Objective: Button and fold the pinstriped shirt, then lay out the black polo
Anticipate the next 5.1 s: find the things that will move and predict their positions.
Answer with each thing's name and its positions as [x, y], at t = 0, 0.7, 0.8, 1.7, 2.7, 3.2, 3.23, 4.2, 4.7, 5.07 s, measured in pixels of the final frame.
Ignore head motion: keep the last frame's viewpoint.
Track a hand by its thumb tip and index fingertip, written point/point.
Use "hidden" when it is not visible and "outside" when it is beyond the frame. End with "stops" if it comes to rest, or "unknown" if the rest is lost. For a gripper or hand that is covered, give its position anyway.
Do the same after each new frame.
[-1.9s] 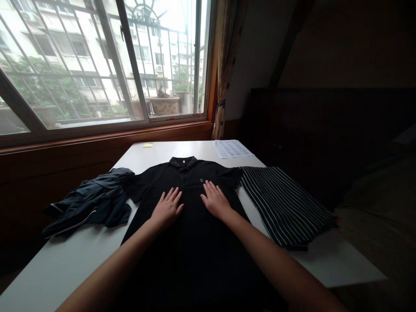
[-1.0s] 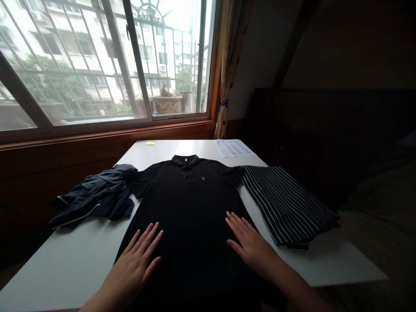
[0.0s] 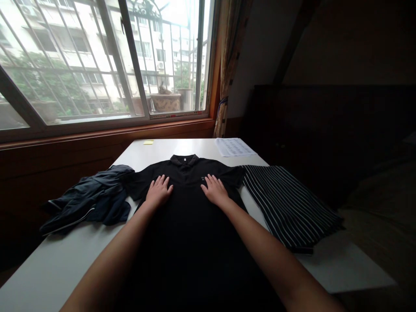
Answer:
black polo shirt: [190, 229] [190, 225] [189, 224] [189, 220] [189, 218] [189, 214] [189, 214] [188, 212] [188, 214] [190, 218]
left hand: [173, 186]/[169, 178] [171, 174]/[166, 168] [170, 173]/[166, 168] [171, 166]/[166, 162] [172, 162]/[167, 158] [172, 161]/[168, 157] [172, 161]/[168, 157] [173, 163]/[170, 158] [176, 180]/[173, 172] [172, 211]/[173, 195]
right hand: [202, 186]/[206, 178] [204, 172]/[208, 167] [204, 170]/[208, 166] [204, 166]/[208, 162] unknown

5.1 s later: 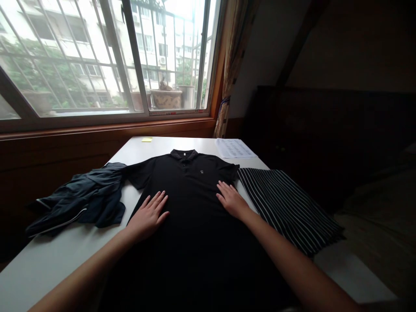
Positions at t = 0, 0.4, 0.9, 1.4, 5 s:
black polo shirt: [187, 221] [188, 225] [188, 227] [189, 229] [183, 254]
left hand: [168, 213]/[170, 197] [156, 278]/[169, 251] [139, 310]/[158, 279] [175, 266]/[181, 238] unknown
right hand: [218, 195]/[216, 185] [232, 250]/[223, 227] [236, 288]/[222, 250] [200, 267]/[191, 235] [250, 219]/[248, 220]

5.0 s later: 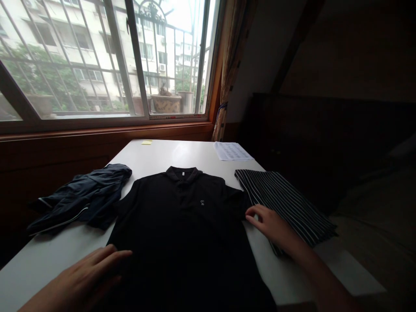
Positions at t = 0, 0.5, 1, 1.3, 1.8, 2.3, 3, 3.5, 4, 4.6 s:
black polo shirt: [183, 252] [183, 251] [180, 247] [179, 244] [180, 241] [179, 243] stops
right hand: [247, 217]/[246, 218] [237, 196]/[234, 188] [242, 195]/[240, 186] [245, 192]/[245, 191] [236, 191]/[236, 185] [225, 192]/[225, 185] [238, 221]/[233, 211] [243, 220]/[233, 211] [229, 222]/[224, 217] [230, 221]/[227, 219]

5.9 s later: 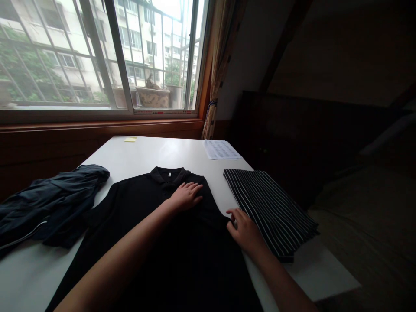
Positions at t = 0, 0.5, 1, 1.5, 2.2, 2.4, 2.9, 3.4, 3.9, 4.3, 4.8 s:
left hand: [202, 199]/[203, 186] [207, 188]/[208, 177] [208, 187]/[209, 177] [211, 197]/[214, 188] [212, 192]/[211, 182] [211, 190]/[211, 179] [212, 202]/[212, 189] [212, 193]/[211, 182] [222, 211]/[219, 195] [219, 204]/[214, 189] [217, 196]/[214, 183]
right hand: [232, 221]/[226, 215] [231, 222]/[227, 222] [228, 224]/[223, 222] [224, 231]/[214, 222] [222, 235]/[214, 229] [221, 234]/[213, 228] [221, 232]/[215, 233] [230, 229]/[227, 238] [249, 212]/[246, 227] [244, 213]/[241, 227] [226, 222]/[223, 228]

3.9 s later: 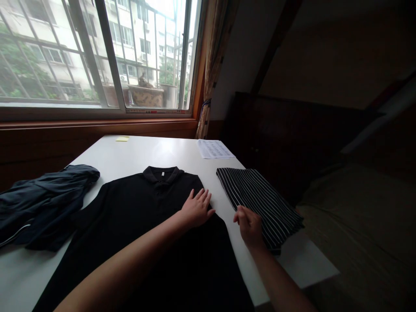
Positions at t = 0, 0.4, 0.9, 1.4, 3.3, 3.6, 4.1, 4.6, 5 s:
black polo shirt: [153, 253] [152, 253] [153, 251] [153, 251] [158, 258] [155, 261] stops
left hand: [214, 209]/[211, 193] [212, 202]/[207, 188] [210, 194]/[207, 181] [210, 193]/[207, 181] [124, 182]/[125, 178] [111, 191]/[107, 182] [89, 181]/[88, 180] unknown
right hand: [239, 208]/[236, 223] [235, 209]/[232, 223] [217, 219]/[215, 224] [217, 218]/[217, 227] [218, 219]/[219, 228] [217, 220]/[217, 226] [217, 221]/[216, 225] [217, 221]/[216, 225] [212, 216]/[210, 220]

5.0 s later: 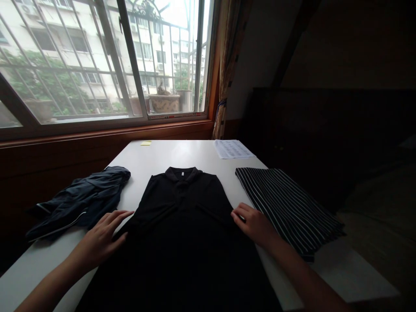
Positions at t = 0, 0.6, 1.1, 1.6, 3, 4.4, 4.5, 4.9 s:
black polo shirt: [182, 253] [180, 251] [180, 246] stops
left hand: [128, 231]/[137, 212] [121, 229]/[132, 221] [112, 230]/[122, 221] [129, 239]/[138, 219] [126, 236]/[138, 224] [127, 236]/[140, 225] [128, 235]/[141, 224] [144, 230]/[153, 214]
right hand: [233, 215]/[231, 219] [147, 204]/[146, 197] [141, 197]/[144, 186] [141, 196]/[144, 185] [137, 213]/[136, 199] [169, 181]/[162, 176] [180, 180]/[174, 178] [184, 194]/[180, 192]

